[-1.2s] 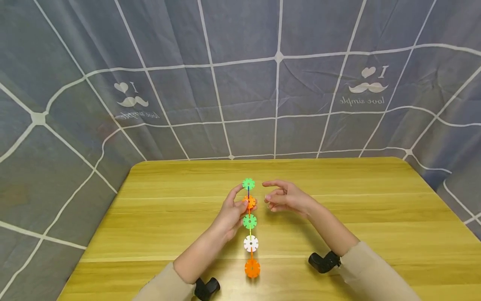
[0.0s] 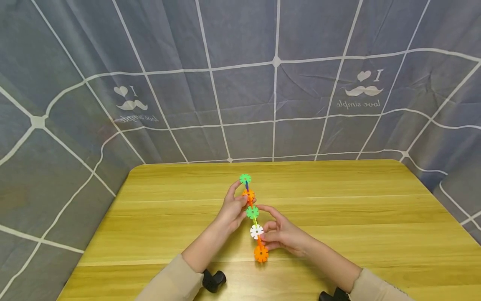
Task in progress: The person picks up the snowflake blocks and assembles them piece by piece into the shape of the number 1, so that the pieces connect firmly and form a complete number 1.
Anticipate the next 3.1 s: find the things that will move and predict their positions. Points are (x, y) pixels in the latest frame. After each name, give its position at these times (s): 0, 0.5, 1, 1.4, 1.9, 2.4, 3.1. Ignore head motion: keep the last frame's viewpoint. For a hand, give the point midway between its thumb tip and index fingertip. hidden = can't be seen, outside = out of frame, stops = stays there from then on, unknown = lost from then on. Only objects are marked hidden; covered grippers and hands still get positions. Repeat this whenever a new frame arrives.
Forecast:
multicolored chain of snowflake blocks: (253, 213) (253, 213) (257, 207) (258, 202) stops
left hand: (242, 189) (244, 188) (248, 184) (249, 180) (251, 179) (251, 181) (250, 183)
right hand: (255, 221) (257, 220) (261, 215) (261, 210) stops

